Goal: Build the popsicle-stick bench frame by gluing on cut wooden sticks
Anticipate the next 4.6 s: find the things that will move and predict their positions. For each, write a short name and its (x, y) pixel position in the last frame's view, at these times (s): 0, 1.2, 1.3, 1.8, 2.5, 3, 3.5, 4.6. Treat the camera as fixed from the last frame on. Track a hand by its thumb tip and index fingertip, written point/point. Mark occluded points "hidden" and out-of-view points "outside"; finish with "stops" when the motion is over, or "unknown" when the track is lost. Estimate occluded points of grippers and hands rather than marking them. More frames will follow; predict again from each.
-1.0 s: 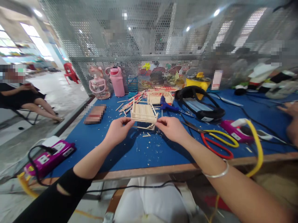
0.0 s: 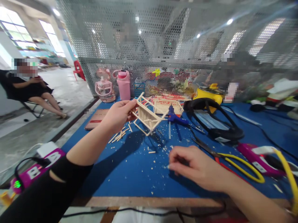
wooden stick bench frame: (148, 115) (147, 138) (149, 137) (146, 134) (144, 137) (143, 137) (144, 136) (139, 132)
short cut wooden stick: (169, 167) (172, 151) (179, 145) (181, 125) (140, 126) (138, 127) (139, 126) (180, 184)
left hand: (140, 101)/(140, 109) (160, 109)/(148, 117) (161, 109)/(152, 118) (131, 105)/(133, 113) (135, 124)/(138, 114) (135, 124)/(138, 113) (134, 122)/(137, 114) (117, 147)/(114, 135)
right hand: (170, 163)/(174, 169) (172, 147)/(171, 154) (179, 143)/(178, 150) (180, 124)/(179, 128) (142, 124)/(144, 130) (142, 125)/(146, 130) (142, 126)/(143, 131) (176, 183)/(174, 188)

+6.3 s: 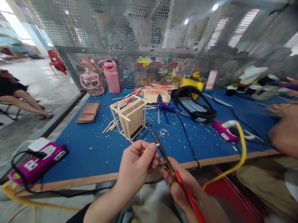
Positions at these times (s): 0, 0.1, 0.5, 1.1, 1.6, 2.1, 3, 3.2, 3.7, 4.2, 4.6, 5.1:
short cut wooden stick: (157, 145) (157, 148) (160, 153) (159, 154) (163, 158) (162, 161) (163, 166) (164, 167) (165, 168) (164, 169) (162, 162) (163, 165)
red and yellow handled scissors: (175, 173) (174, 174) (174, 178) (173, 177) (173, 182) (174, 184) (171, 187) (171, 188) (172, 190) (173, 191) (171, 185) (170, 189)
left hand: (158, 142)/(155, 153) (160, 144)/(154, 154) (163, 149)/(156, 160) (161, 151)/(162, 164) (161, 157)/(164, 166) (162, 160)/(163, 174) (160, 167)/(165, 176) (159, 169)/(167, 175) (163, 167)/(163, 182) (162, 165)/(156, 183) (158, 163)/(163, 173) (160, 165)/(165, 179)

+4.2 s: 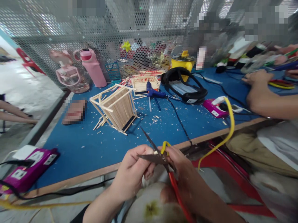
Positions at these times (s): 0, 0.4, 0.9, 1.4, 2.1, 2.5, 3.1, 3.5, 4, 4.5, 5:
short cut wooden stick: (155, 153) (153, 147) (154, 149) (156, 151) (153, 145) (150, 138) (104, 88) (104, 97) (107, 99) stops
red and yellow handled scissors: (169, 170) (167, 166) (167, 169) (168, 170) (216, 143) (204, 123) stops
left hand: (152, 149)/(149, 167) (149, 148)/(155, 157) (151, 150)/(157, 161) (152, 152)/(158, 165) (152, 144)/(154, 155) (147, 137)/(150, 148) (79, 85)/(88, 87) (98, 94)/(106, 88) (100, 94)/(105, 88) (103, 93)/(106, 87) (100, 93)/(105, 87)
right hand: (156, 181)/(158, 160) (152, 180)/(161, 165) (153, 186)/(160, 165) (156, 192)/(159, 166) (203, 134)/(215, 143) (163, 126)/(157, 123) (107, 89)/(108, 95) (106, 96)/(109, 97) (112, 97)/(113, 101) stops

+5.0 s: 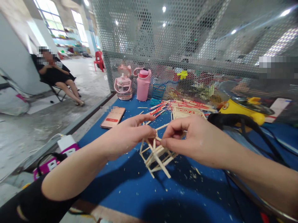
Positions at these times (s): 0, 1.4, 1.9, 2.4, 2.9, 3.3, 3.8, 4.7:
wooden stick bench frame: (158, 152) (181, 188) (185, 189) (185, 194) (185, 194) (182, 191) (181, 189) (176, 174)
short cut wooden stick: (159, 140) (183, 187) (191, 198) (188, 196) (189, 195) (188, 195) (201, 199) (204, 191)
left hand: (156, 132)/(157, 119) (184, 188)/(160, 146) (190, 189)/(157, 140) (189, 192)/(157, 142) (190, 189)/(160, 141) (169, 179)/(154, 142) (165, 175)/(155, 142) (162, 188)/(171, 147)
right hand: (164, 140)/(166, 149) (193, 196)/(192, 210) (201, 203)/(194, 202) (198, 201)/(192, 209) (199, 202)/(195, 214) (199, 201)/(196, 213) (204, 199)/(196, 195) (205, 194)/(198, 192)

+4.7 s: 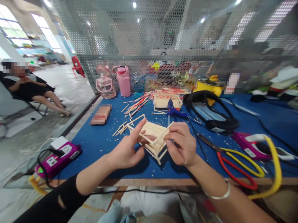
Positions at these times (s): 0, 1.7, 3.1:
wooden stick bench frame: (153, 138) (154, 132) (144, 124)
blue hot glue gun: (175, 111) (175, 111) (219, 97)
left hand: (144, 149)/(145, 119) (132, 144)/(128, 126) (134, 132)/(135, 130)
right hand: (169, 142)/(164, 141) (150, 151)/(140, 147) (219, 102)/(201, 109)

